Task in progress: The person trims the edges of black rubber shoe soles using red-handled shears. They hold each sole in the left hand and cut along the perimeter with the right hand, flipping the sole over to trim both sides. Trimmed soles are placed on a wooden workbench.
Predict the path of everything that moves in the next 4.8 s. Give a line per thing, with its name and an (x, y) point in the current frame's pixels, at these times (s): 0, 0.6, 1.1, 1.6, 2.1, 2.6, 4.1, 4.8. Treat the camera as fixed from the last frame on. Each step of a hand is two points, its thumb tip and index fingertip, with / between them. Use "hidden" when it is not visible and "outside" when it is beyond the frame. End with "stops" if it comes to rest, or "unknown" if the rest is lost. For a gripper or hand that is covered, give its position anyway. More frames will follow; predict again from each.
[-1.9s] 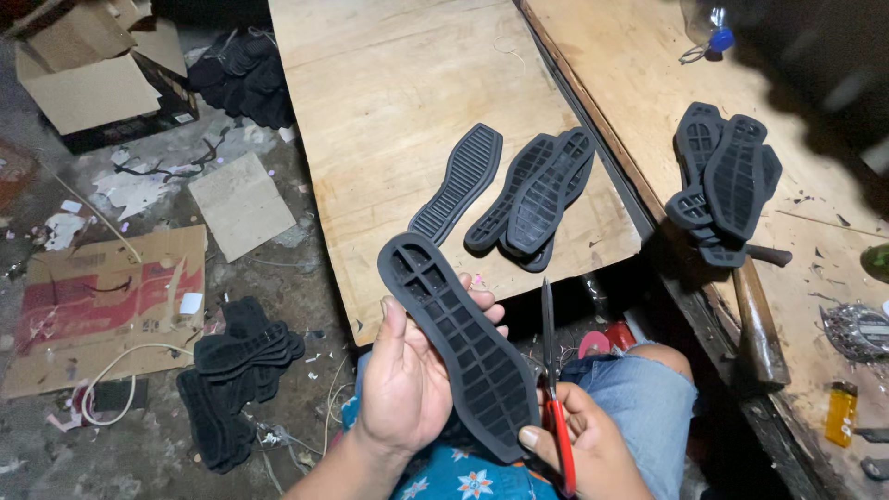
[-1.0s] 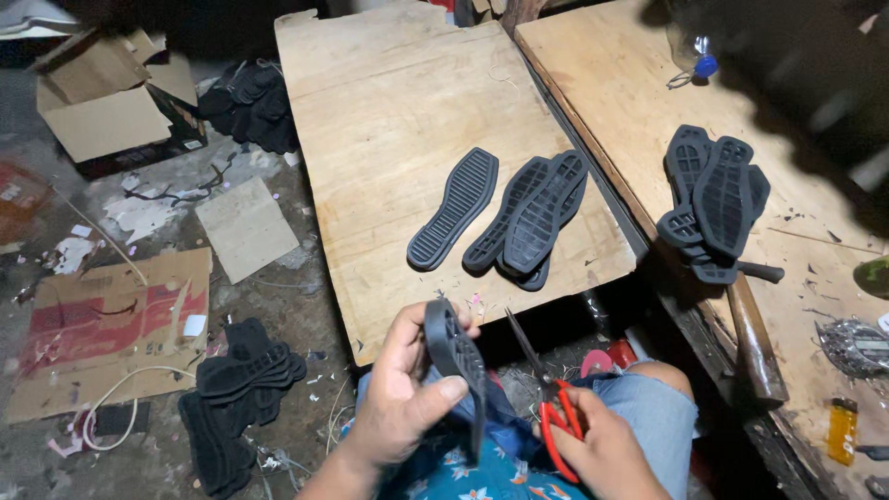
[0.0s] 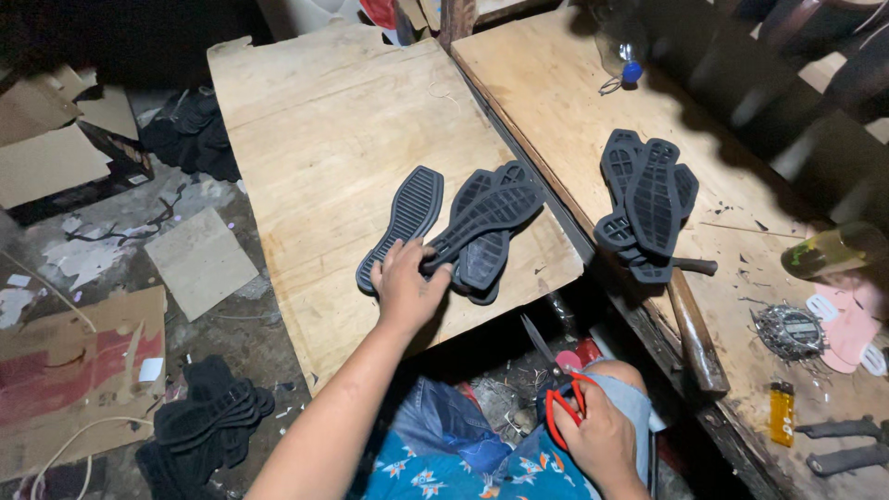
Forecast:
black rubber shoe sole: (403, 226) (363, 245) (375, 407) (399, 429) (371, 402) (383, 433) (372, 491) (375, 492)
red-handled shears: (558, 378) (559, 376) (552, 381) (520, 407) (523, 408) (561, 416) (553, 429) (552, 431)
left hand: (447, 271)/(431, 251) (359, 273)/(322, 233) (351, 323)/(363, 291) (376, 341)/(382, 315) (410, 391)/(406, 359) (426, 459)/(404, 329) (377, 378)/(450, 381) (389, 384)/(452, 397)
right hand: (555, 406)/(576, 384) (556, 404)/(577, 383) (551, 411)/(567, 387) (522, 444)/(513, 423) (522, 442)/(513, 424) (556, 488)/(563, 415) (574, 485)/(581, 419) (579, 482)/(589, 414)

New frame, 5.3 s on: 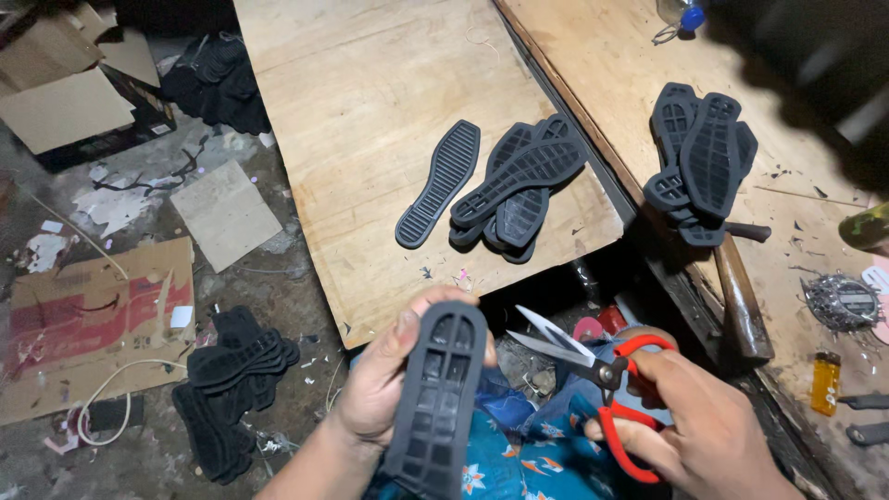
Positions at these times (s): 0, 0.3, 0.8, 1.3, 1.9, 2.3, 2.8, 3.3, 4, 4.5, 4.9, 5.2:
black rubber shoe sole: (436, 410) (467, 349) (474, 361) (473, 367) (481, 377) (486, 384) (483, 391) (471, 401) (441, 418) (539, 296) (460, 379) (388, 336)
red-handled shears: (606, 375) (575, 376) (573, 380) (575, 388) (578, 388) (576, 389) (576, 390) (577, 391) (578, 392) (599, 350) (555, 379) (577, 369)
left hand: (399, 309)/(470, 299) (401, 336)/(446, 267) (412, 364)/(446, 287) (399, 360)/(447, 290) (415, 370)/(459, 300) (420, 376)/(467, 308) (425, 373)/(472, 312) (412, 369)/(473, 319) (412, 348)/(483, 332) (518, 448)/(491, 384) (463, 386)/(495, 335) (404, 345)/(387, 299)
right hand: (611, 425)/(631, 365) (561, 431)/(589, 361) (573, 432)/(593, 371) (585, 441)/(600, 383) (593, 444)/(613, 388) (582, 444)/(605, 388) (583, 442)/(602, 387) (585, 442)/(605, 388) (592, 443)/(612, 391) (559, 413)/(564, 363) (543, 428)/(549, 373) (561, 424)/(598, 358)

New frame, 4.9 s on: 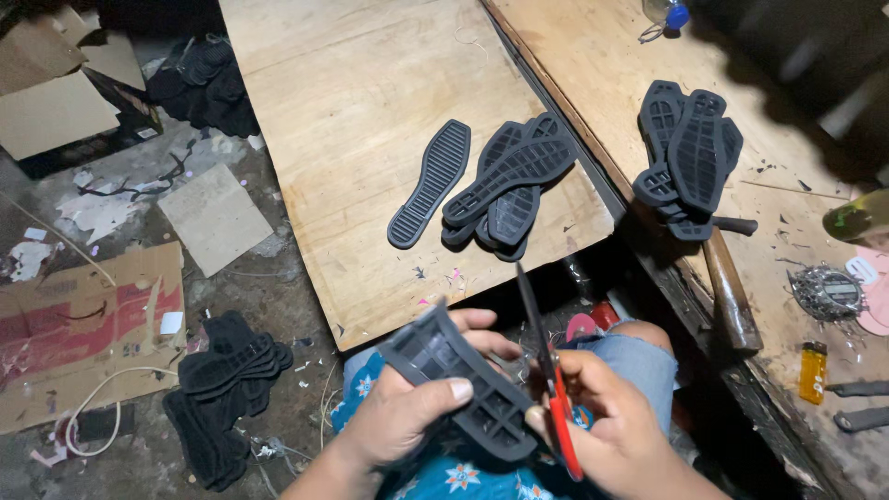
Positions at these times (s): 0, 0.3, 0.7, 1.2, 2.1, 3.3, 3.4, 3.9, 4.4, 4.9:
black rubber shoe sole: (456, 378) (382, 336) (365, 347) (360, 336) (373, 333) (410, 329) (410, 330) (406, 333) (414, 341) (418, 340)
red-handled shears: (550, 375) (571, 365) (562, 366) (564, 372) (563, 388) (544, 378) stops
left hand: (458, 384)/(489, 332) (398, 345)/(381, 299) (395, 350)/(375, 307) (392, 344)/(376, 301) (395, 343)/(394, 297) (436, 352)/(438, 298) (436, 352)/(438, 300) (445, 358)/(441, 305) (465, 373)/(457, 313) (422, 343)/(447, 311)
right hand: (539, 425)/(543, 370) (557, 420)/(591, 354) (563, 412)/(591, 358) (570, 418)/(594, 368) (571, 435)/(592, 383) (544, 428)/(569, 371) (549, 424)/(570, 370) (552, 424)/(574, 375) stops

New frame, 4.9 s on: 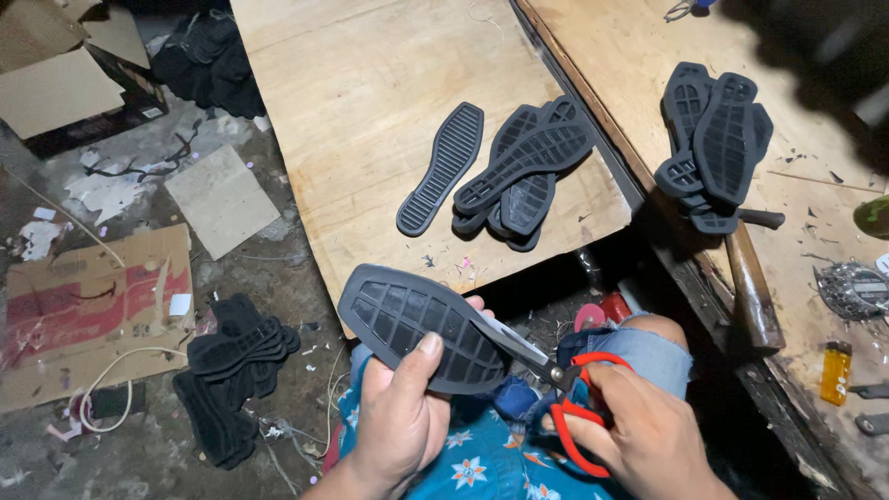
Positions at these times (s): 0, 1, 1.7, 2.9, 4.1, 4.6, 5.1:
black rubber shoe sole: (428, 333) (448, 345) (451, 348) (446, 389) (387, 297) (371, 294) (372, 294)
red-handled shears: (560, 376) (561, 382) (563, 391) (564, 405) (582, 374) (568, 397) (566, 401)
left hand: (432, 337)/(458, 303) (450, 353)/(463, 318) (453, 360)/(473, 328) (412, 311)/(439, 343) (407, 316)/(412, 293) (380, 306)/(382, 279) (379, 307)/(381, 281)
right hand: (563, 421)/(588, 372) (560, 441)/(575, 388) (564, 446)/(566, 396) (572, 476)/(558, 423) (577, 446)/(585, 359) (561, 459)/(586, 382) (565, 465)/(581, 396)

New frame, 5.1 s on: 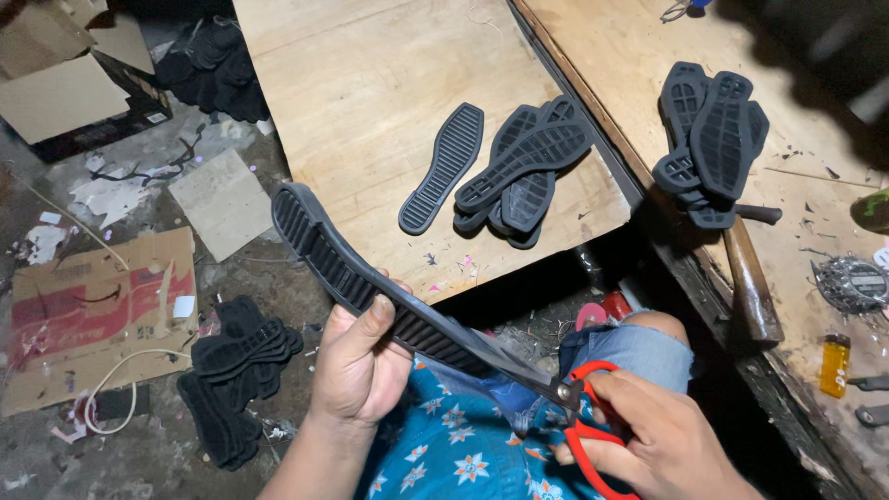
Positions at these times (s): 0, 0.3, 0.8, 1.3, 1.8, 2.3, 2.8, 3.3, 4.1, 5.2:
black rubber shoe sole: (375, 289) (379, 292) (385, 295) (384, 293) (388, 298) (389, 297) (392, 302) (406, 308) (431, 338) (445, 348)
left hand: (382, 302)/(384, 276) (384, 302)/(385, 274) (403, 311)/(405, 285) (400, 313)/(402, 291) (418, 326)/(420, 303) (428, 331)/(436, 314) (426, 333)/(435, 314) (441, 343)/(444, 317) (440, 346)/(427, 321) (452, 351)/(446, 328)

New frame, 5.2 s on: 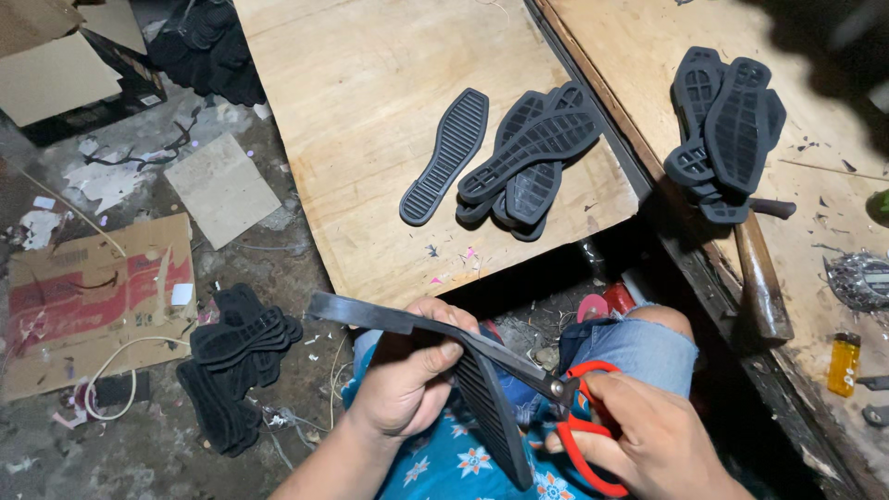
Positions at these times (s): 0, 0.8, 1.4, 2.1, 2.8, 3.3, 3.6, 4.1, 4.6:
black rubber shoe sole: (447, 344) (458, 351) (469, 360) (475, 360) (490, 364) (497, 364) (461, 332) (472, 346) (481, 363)
red-handled shears: (560, 389) (562, 390) (559, 388) (548, 378) (545, 362) (552, 356) (587, 328) (549, 365) (551, 374)
left hand: (455, 348)/(448, 324) (446, 338)/(459, 319) (462, 346)/(473, 328) (449, 333)/(458, 311) (461, 343)/(464, 316) (472, 349)/(479, 315) (434, 316)/(433, 269) (442, 335)/(442, 293) (446, 349)/(456, 316)
right hand: (560, 448)/(581, 394) (558, 445)/(582, 393) (557, 437)/(582, 385) (554, 424)/(571, 378) (552, 409)/(573, 360) (561, 406)/(576, 357) (572, 391)/(592, 329) (533, 416)/(561, 354) (536, 420)/(568, 362)

